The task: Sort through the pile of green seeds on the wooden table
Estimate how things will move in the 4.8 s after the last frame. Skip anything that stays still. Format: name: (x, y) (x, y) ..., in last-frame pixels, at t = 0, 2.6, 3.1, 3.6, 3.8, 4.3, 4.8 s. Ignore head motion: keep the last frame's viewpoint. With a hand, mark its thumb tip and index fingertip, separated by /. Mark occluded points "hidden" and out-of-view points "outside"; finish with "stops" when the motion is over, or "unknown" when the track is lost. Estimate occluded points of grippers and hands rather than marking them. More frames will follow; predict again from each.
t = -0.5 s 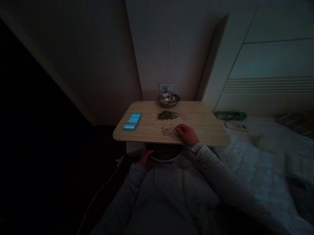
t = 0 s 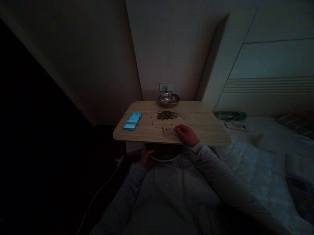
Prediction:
translucent round plastic lid: (170, 133) hidden hidden (175, 121) (173, 123) (176, 122) (178, 121)

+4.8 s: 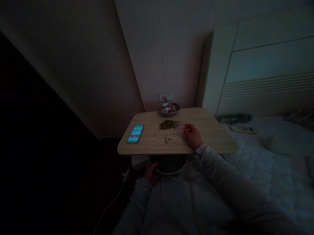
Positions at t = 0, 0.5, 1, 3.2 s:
translucent round plastic lid: (180, 130) (175, 131) (168, 134) (161, 144)
left hand: (159, 162)/(160, 160) (158, 162)/(162, 160) (158, 162)/(160, 160) (156, 168)/(152, 163)
right hand: (185, 131)/(183, 126) (180, 131)/(177, 129) (175, 134)/(170, 130) (167, 145)/(162, 140)

